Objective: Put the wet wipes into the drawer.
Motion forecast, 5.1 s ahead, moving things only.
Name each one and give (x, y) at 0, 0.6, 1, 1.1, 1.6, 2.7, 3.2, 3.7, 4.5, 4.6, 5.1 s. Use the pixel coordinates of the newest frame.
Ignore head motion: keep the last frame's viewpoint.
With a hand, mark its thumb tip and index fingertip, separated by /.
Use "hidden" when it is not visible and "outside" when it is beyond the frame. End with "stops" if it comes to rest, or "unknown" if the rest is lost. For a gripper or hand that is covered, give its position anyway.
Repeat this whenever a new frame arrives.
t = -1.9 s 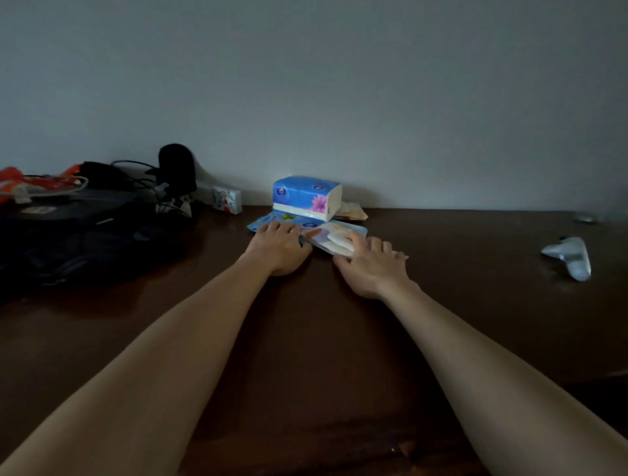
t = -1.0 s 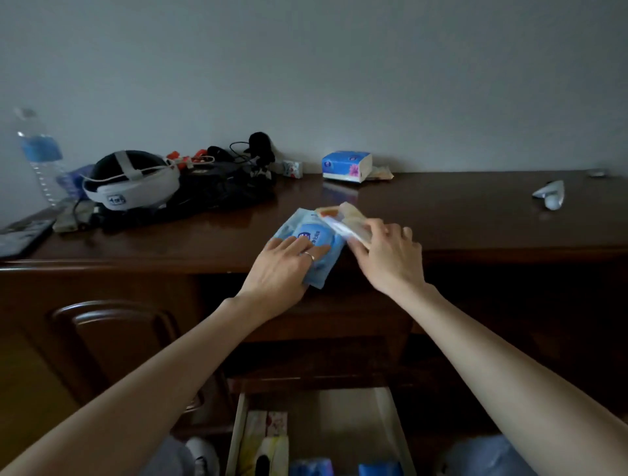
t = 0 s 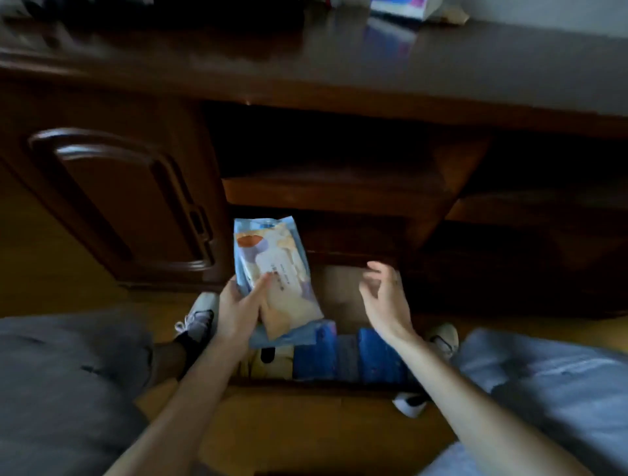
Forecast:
light blue wet wipes pack: (273, 285) (235, 300) (242, 301) (256, 304) (306, 339) (357, 292) (356, 289) (355, 288) (356, 296) stops
cream wet wipes pack: (278, 278) (240, 293) (248, 296) (262, 300) (312, 307) (345, 296) (360, 290) stops
small teal and white wipes pack: (347, 355) (347, 359) (347, 295) (336, 289) (312, 314) (356, 296) (360, 297) (365, 304) (362, 292) (364, 295) (367, 290)
blue soft tissue pack: (316, 353) (316, 353) (316, 353) (316, 353) (316, 353) (316, 353) (318, 340) stops
left hand: (271, 274)/(265, 270) (234, 293)/(221, 293) (242, 295)/(231, 293) (257, 298)/(248, 292) (302, 298)/(292, 292) (335, 283)/(342, 275) (342, 300)/(340, 280) (351, 314)/(358, 285) (346, 315)/(349, 274) (343, 315)/(354, 277) (365, 309)/(356, 275)
right hand: (361, 281)/(368, 264) (342, 335)/(346, 333) (358, 293)/(358, 276) (348, 277)/(347, 272) (314, 287)/(329, 286) (395, 302)/(390, 303) (329, 357)/(336, 341) (325, 350)/(333, 351) stops

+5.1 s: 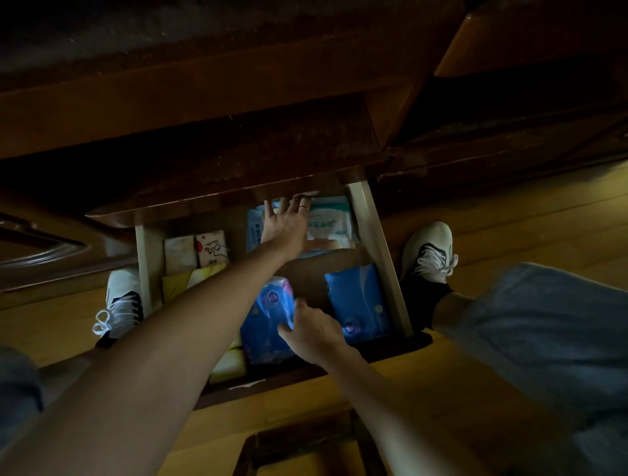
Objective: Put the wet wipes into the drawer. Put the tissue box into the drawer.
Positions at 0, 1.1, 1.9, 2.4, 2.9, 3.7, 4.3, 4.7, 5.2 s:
light blue wet wipes pack: (310, 232) (268, 229) stops
cream wet wipes pack: (316, 218) (277, 230) stops
blue tissue pack with pink flower: hidden hidden hidden outside hidden (321, 153) (363, 227) (311, 249) (304, 250)
small pocket tissue packet: hidden hidden hidden outside outside outside (215, 274) (176, 250) (170, 243)
left hand: (330, 244)/(310, 198) (157, 293)/(171, 261) unknown
right hand: (279, 320)/(293, 312) (249, 319)/(264, 315) unknown

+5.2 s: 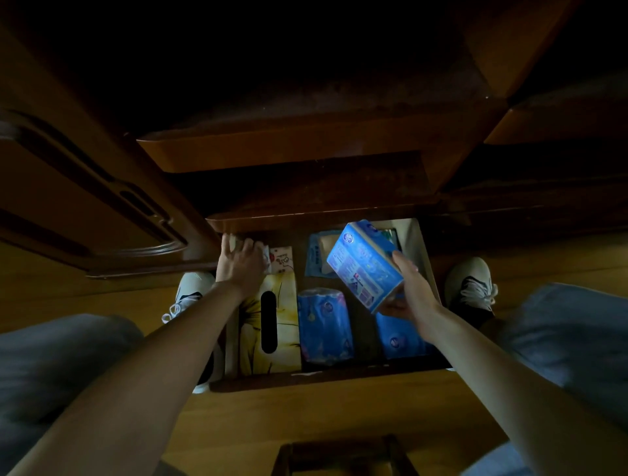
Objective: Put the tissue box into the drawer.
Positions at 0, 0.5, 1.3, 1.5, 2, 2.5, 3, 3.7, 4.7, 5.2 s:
blue tissue pack with pink flower: (366, 265) (382, 266) (392, 273) (392, 271) (390, 274) (387, 278) (382, 281) (383, 283) (363, 305) (357, 313)
small pocket tissue packet: (251, 251) (266, 249) (283, 251) (265, 247) (265, 254) (285, 253) (281, 255) (259, 250) (254, 259) (254, 259)
blue soft tissue pack: (325, 327) (325, 327) (325, 327) (325, 327) (325, 327) (325, 327) (325, 327) (325, 327) (331, 339) (321, 335)
left hand: (263, 262)/(262, 246) (294, 264)/(279, 251) (301, 264)/(281, 260) (282, 251)/(277, 240) (262, 263)/(265, 247) (270, 255)/(287, 232) (286, 246)/(280, 244) (276, 253)/(276, 239) (335, 331)/(343, 309) (321, 326)/(327, 308)
right hand: (392, 252)/(383, 265) (403, 256)/(395, 265) (411, 263)/(402, 275) (409, 261)/(402, 271) (406, 263)/(398, 274) (401, 266)/(392, 276) (396, 268)/(392, 279) (398, 270)/(398, 282) (354, 319)/(389, 284) (345, 330)/(381, 298)

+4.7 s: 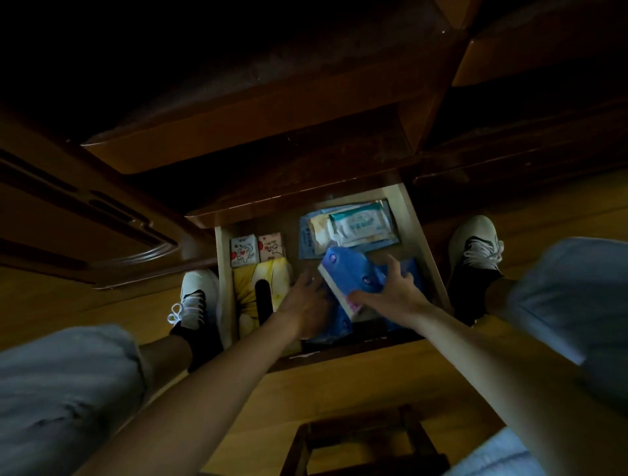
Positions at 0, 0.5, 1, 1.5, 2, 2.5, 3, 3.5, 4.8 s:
blue tissue pack with pink flower: (351, 281) (348, 289) (347, 285) (387, 252) (363, 263) (351, 293) (353, 299) stops
blue soft tissue pack: (331, 319) (319, 316) (318, 313) (323, 312) (315, 307) (314, 310) (315, 309) (316, 317) (316, 316)
left hand: (333, 311)/(339, 287) (318, 308)/(324, 289) (316, 305)/(327, 280) (356, 293)/(340, 262) (341, 309)/(331, 272) (338, 314)/(324, 276) (337, 310)/(324, 274) (328, 305)/(323, 271) (315, 301)/(318, 273)
right hand: (346, 295)/(382, 256) (340, 308)/(375, 271) (335, 294)/(369, 270) (382, 258)/(409, 248) (344, 281)/(386, 268) (335, 322)/(383, 260) (336, 285)/(340, 263) (336, 288)/(344, 267) (354, 332)/(343, 260)

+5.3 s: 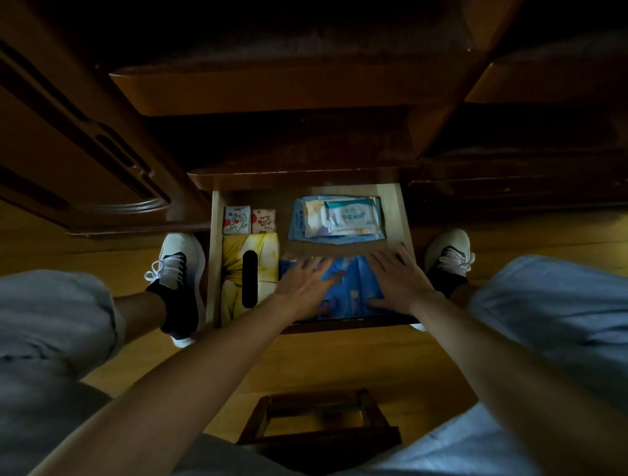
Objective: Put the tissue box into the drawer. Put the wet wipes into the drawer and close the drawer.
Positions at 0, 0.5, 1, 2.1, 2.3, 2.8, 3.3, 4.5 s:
cream wet wipes pack: hidden hidden outside outside outside outside outside (249, 248)
left hand: (331, 301)/(342, 264) (328, 291)/(347, 263) (242, 167)/(252, 139) outside outside outside outside (216, 258)/(205, 231)
right hand: (364, 299)/(367, 247) (374, 294)/(365, 247) (369, 181)/(357, 139) outside outside outside outside (328, 216)/(332, 191)

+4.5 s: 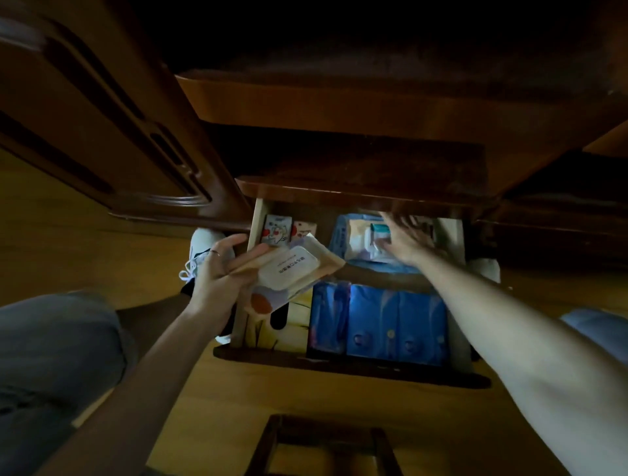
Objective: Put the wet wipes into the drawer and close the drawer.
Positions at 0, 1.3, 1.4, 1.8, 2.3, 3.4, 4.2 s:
small teal and white wipes pack: (392, 238) (489, 277) (488, 290) (474, 282) (471, 285) (403, 265) (404, 269)
cream wet wipes pack: (289, 271) (363, 264) (378, 262) (377, 262) (389, 268) (374, 260) (376, 264)
left hand: (253, 275)/(246, 244) (329, 242)/(343, 238) (354, 244)/(365, 231) (376, 251)/(370, 231) (391, 255)/(372, 227) (368, 266)/(367, 238) (367, 264)/(372, 241)
right hand: (374, 239)/(382, 211) (473, 267)/(483, 257) (476, 282)/(484, 272) (464, 276)/(471, 269) (460, 278)/(468, 274) (404, 263)/(396, 242) (400, 286)/(401, 267)

